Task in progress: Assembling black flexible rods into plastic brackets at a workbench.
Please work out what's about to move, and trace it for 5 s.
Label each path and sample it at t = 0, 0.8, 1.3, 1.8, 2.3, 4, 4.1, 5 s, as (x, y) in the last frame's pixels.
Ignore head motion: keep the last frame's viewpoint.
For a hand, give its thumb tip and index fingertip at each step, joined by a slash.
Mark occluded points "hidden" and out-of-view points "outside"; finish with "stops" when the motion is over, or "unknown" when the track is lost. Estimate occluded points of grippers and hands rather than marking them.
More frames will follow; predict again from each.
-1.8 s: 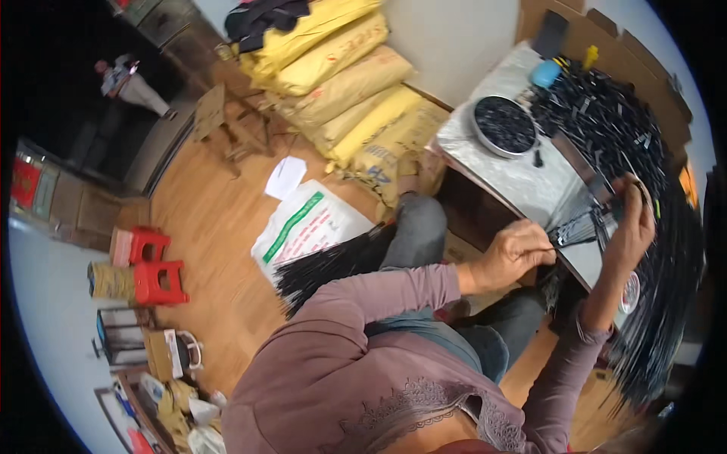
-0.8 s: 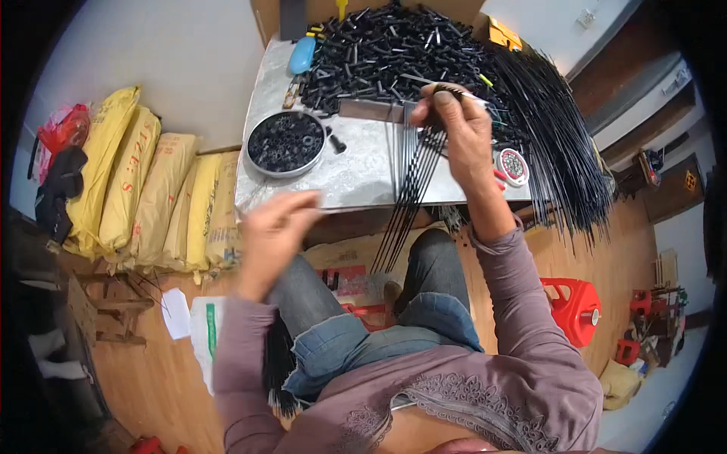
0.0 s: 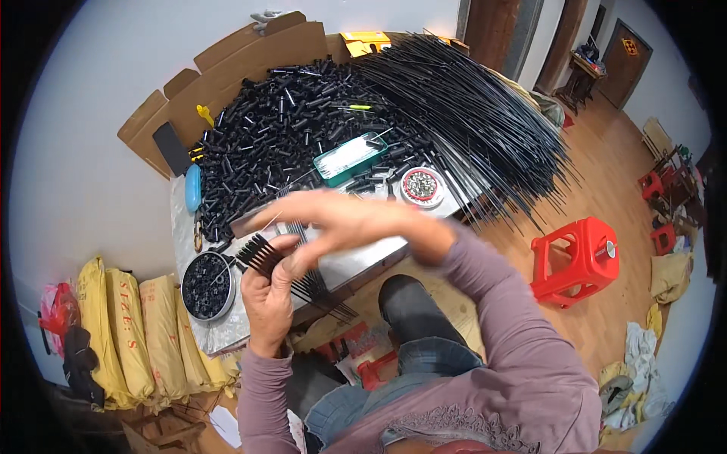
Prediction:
bundle of black hinged rods: (298, 280) (296, 276) (294, 287) (282, 285) (284, 290) (296, 281) (297, 283) (304, 277)
single black rod: hidden hidden (421, 24) (351, 47) (322, 208) (307, 271) (309, 272) hidden
left hand: (292, 261)/(292, 244) (269, 249)/(274, 236) (275, 250)/(278, 239) (266, 239)/(269, 221) (260, 236)/(269, 222) (257, 228)/(271, 198) (257, 228)/(272, 198) (336, 294)/(315, 246)
right hand: (293, 245)/(270, 219) (444, 90)/(452, 88) (441, 49)/(440, 42) (344, 41)/(342, 34) (300, 166)/(298, 174) (286, 248)/(281, 238) (282, 248)/(276, 239) (275, 274)/(272, 267)

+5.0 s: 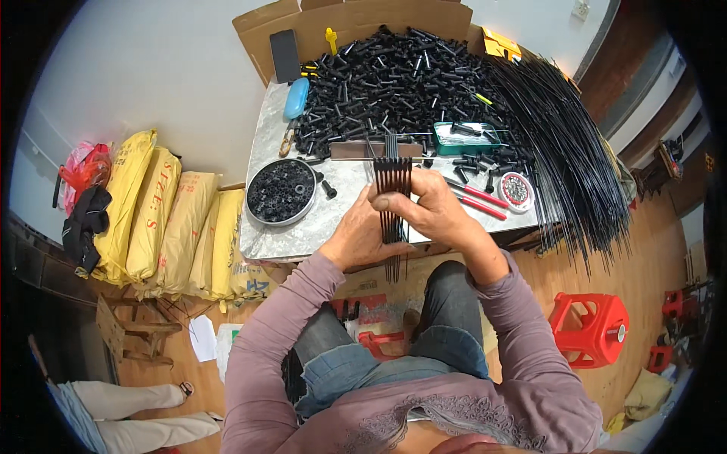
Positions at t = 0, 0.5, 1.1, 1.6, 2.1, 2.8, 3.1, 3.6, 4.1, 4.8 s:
bundle of black hinged rods: (393, 218) (404, 221) (429, 216) (428, 218) (426, 218) (412, 215) (411, 206) (411, 234) (396, 242) (403, 238)
single black rod: hidden hidden (438, 221) (431, 210) (426, 201) hidden hidden hidden hidden hidden
left hand: (406, 249)/(407, 197) (406, 248)/(408, 204) (413, 246)/(420, 204) (411, 252)/(409, 201) stops
right hand: (381, 200)/(378, 193) (421, 238)/(396, 212) (404, 139)/(409, 150) (410, 136)/(416, 129) (424, 134)/(423, 131) (391, 130)/(389, 126) (414, 138)/(412, 132) (411, 140)/(406, 135) (407, 142)/(402, 138) (402, 135)/(406, 138)

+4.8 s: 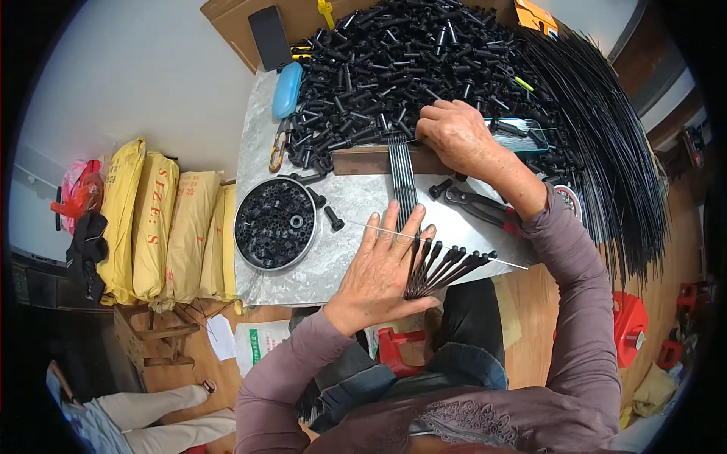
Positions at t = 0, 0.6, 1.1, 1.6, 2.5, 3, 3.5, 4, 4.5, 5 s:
bundle of black hinged rods: (429, 278) (440, 267) (447, 257) (452, 255) (443, 250) (424, 285) (418, 290) (411, 294) (402, 294) (403, 288)
black plastic tube bracket: (509, 129) (509, 129) hidden hidden hidden hidden hidden hidden (496, 126) (510, 46)
left hand: (432, 302)/(433, 230) (435, 299)/(432, 229) (439, 297)/(434, 230) (439, 295)/(434, 226) (434, 300)/(429, 234) (428, 310)/(434, 244) stops
right hand: (428, 137)/(432, 140) (417, 145)/(416, 140) (430, 135)/(423, 131) (425, 135)/(424, 133) (474, 100)/(474, 94) (504, 134)/(506, 131) (469, 108)/(471, 103) (489, 107)/(491, 104) (504, 126)/(505, 112) (536, 56)/(544, 50)

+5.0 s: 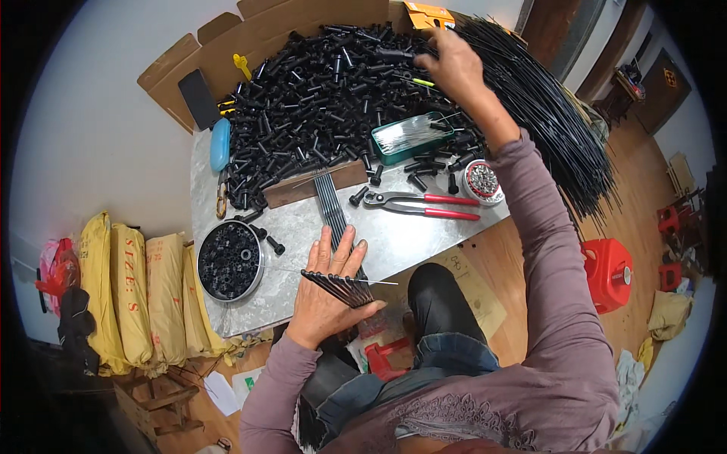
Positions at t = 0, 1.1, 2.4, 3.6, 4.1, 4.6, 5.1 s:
bundle of black hinged rods: (350, 292) (373, 285) (379, 283) hidden hidden (384, 277) (342, 269)
right hand: (422, 55)/(428, 46) (353, 160)/(347, 158) (356, 157)/(351, 156) (341, 158)/(337, 156) (335, 157)/(331, 156) (346, 154)/(343, 154) (337, 213)/(316, 211)

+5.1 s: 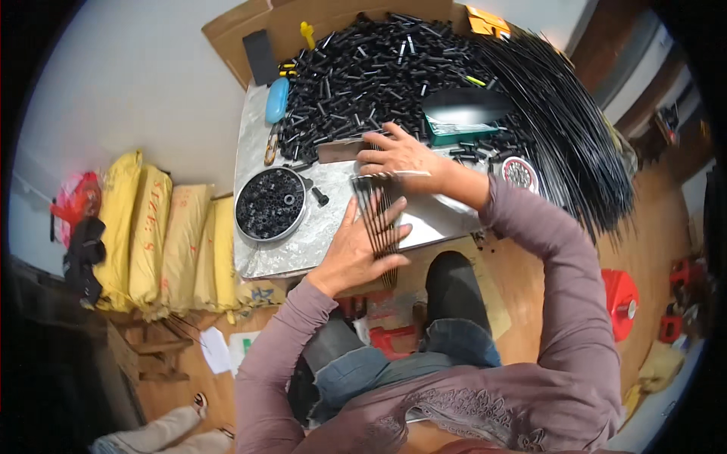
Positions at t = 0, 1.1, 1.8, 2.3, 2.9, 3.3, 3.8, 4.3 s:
bundle of black hinged rods: (381, 227) (350, 323) (397, 338) (377, 336) stops
left hand: (403, 266)/(408, 229) (218, 272)/(245, 249) (311, 301)/(314, 287) (313, 307)/(311, 292) (319, 306)/(310, 288) stops
right hand: (384, 176)/(365, 170) (448, 356)/(445, 361) (469, 358)/(465, 356) (383, 327)/(379, 322) (387, 317)/(383, 314) stops

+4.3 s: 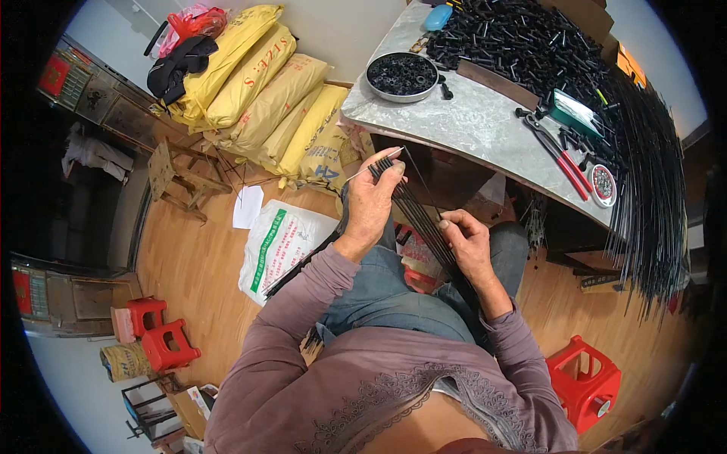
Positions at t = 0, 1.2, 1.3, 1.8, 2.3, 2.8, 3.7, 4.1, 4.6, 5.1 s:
bundle of black hinged rods: (429, 230) (431, 233) (431, 232) (430, 233) (431, 233) (431, 234) (431, 234) (431, 235) (431, 235) (441, 249)
right hand: (443, 223)/(441, 220) (442, 225)/(440, 223) (443, 226)/(440, 223) (442, 223)/(440, 221) (443, 223)/(441, 222) (443, 225)/(441, 222) (442, 225)/(440, 224) (442, 227)/(439, 226) (441, 228)/(439, 227) (470, 297)/(466, 303)

